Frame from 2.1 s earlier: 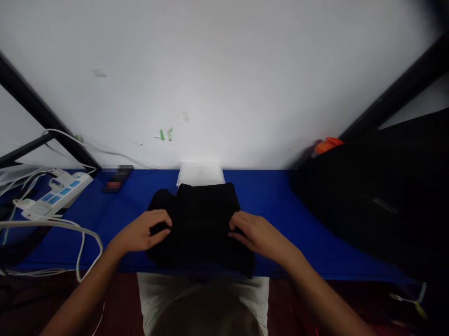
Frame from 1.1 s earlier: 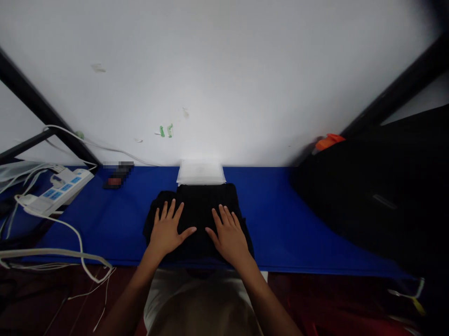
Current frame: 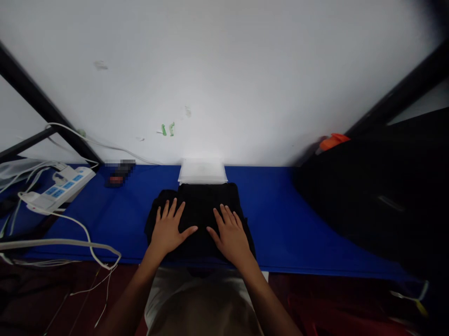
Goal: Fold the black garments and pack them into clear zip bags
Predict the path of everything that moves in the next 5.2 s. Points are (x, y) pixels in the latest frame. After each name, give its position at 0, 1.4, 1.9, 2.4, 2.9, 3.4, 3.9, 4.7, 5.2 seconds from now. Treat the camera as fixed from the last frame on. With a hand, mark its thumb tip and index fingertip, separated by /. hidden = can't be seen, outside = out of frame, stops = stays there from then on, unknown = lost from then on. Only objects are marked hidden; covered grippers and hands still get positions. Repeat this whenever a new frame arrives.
black garment: (200, 225) (200, 225) (200, 225) (200, 225) (207, 229) (209, 228) (210, 228) (213, 221) (216, 225)
right hand: (208, 226)/(214, 209) (209, 226)/(214, 209) (208, 226)/(214, 209) (209, 227)/(213, 209) (219, 233)/(223, 214) (243, 260)/(239, 233) (257, 258)/(259, 258) (241, 190)/(238, 188) (254, 213)/(247, 210)

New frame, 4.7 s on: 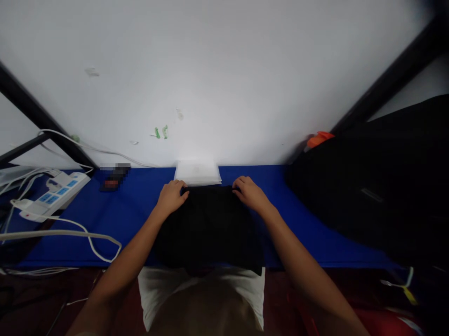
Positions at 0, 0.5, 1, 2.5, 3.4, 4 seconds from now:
black garment: (208, 220) (210, 224) (206, 224) (199, 224) (204, 226) (217, 227)
left hand: (188, 191)/(187, 189) (180, 208)/(187, 207) (173, 210)/(174, 201) (157, 209)/(143, 197) (184, 220)/(175, 203) (206, 218)/(208, 208)
right hand: (235, 189)/(231, 187) (246, 210)/(240, 207) (238, 224)/(238, 224) (236, 232)/(229, 228) stops

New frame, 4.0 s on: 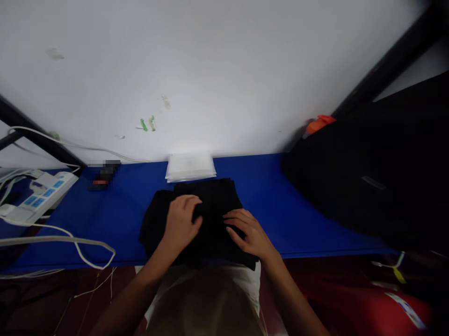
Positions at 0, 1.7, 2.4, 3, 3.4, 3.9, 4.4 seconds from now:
black garment: (210, 223) (210, 216) (210, 210) (209, 202) (195, 205) (193, 214) hidden
clear zip bag: (190, 167) (211, 193) (208, 205) (209, 199) (193, 201) (191, 213) (234, 154)
left hand: (199, 215)/(201, 205) (191, 203)/(207, 191) (200, 239)/(222, 217) (187, 213)/(190, 218) (171, 210)/(172, 215) (177, 224)/(179, 224) (170, 258)/(178, 236)
right hand: (229, 228)/(223, 224) (233, 230)/(213, 212) unknown

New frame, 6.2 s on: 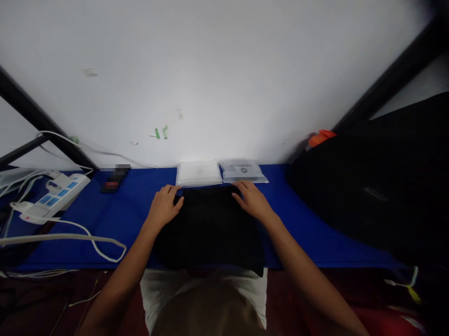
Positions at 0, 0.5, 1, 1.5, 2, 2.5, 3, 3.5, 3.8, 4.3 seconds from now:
black garment: (208, 221) (211, 218) (208, 223) (203, 222) (201, 224) (198, 219) (206, 221) (205, 222) (212, 221) (221, 222)
left hand: (181, 197)/(181, 189) (184, 203)/(188, 203) (171, 212)/(175, 204) (162, 222)/(163, 224) (166, 229)/(164, 220) (155, 199)/(141, 196) (177, 212)/(177, 207) (173, 216)/(166, 219) (189, 207)/(189, 203) (219, 228)/(224, 222)
right hand: (234, 193)/(231, 186) (244, 197)/(239, 196) (243, 227)/(241, 229) (229, 224)/(226, 221) (230, 224)/(227, 221) (232, 228)/(227, 222) (232, 227)/(227, 222) (233, 225)/(229, 221) (233, 226)/(229, 222) (230, 229)/(220, 215)

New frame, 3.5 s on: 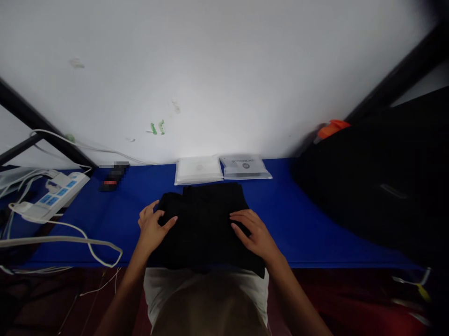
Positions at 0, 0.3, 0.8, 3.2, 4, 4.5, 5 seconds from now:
black garment: (203, 223) (209, 222) (218, 224) (216, 215) (202, 214) (200, 221) hidden
clear zip bag: (199, 170) (199, 170) (199, 170) (214, 208) (200, 211) (198, 219) (244, 163)
left hand: (172, 215)/(165, 218) (188, 206)/(187, 202) (219, 228)/(224, 222) (201, 240)/(226, 225) (181, 221)/(185, 223) (186, 231)/(191, 229) (182, 269)/(185, 233)
right hand: (234, 225)/(230, 220) (234, 225)/(230, 221) (231, 229)/(220, 214) (209, 222)/(204, 217) (227, 210)/(220, 211) (223, 221)/(205, 211) (239, 176)/(239, 161)

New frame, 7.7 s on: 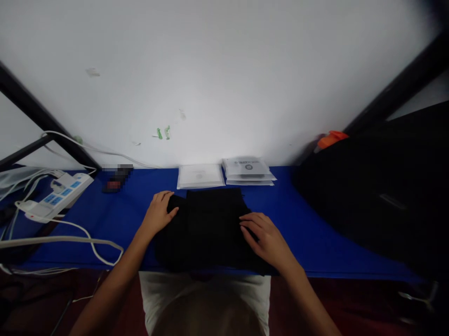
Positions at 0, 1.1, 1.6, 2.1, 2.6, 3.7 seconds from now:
black garment: (210, 225) (206, 227) (206, 227) (206, 227) (220, 227) (234, 236)
left hand: (176, 206)/(177, 197) (167, 230)/(166, 226) (181, 208)/(170, 194) (184, 220)/(173, 211) (213, 230)/(212, 217) (189, 185)/(194, 187)
right hand: (243, 228)/(238, 227) (236, 228)/(231, 227) (233, 234)/(227, 228) (233, 232)/(228, 229) (235, 233)/(229, 230) (250, 251)/(227, 220)

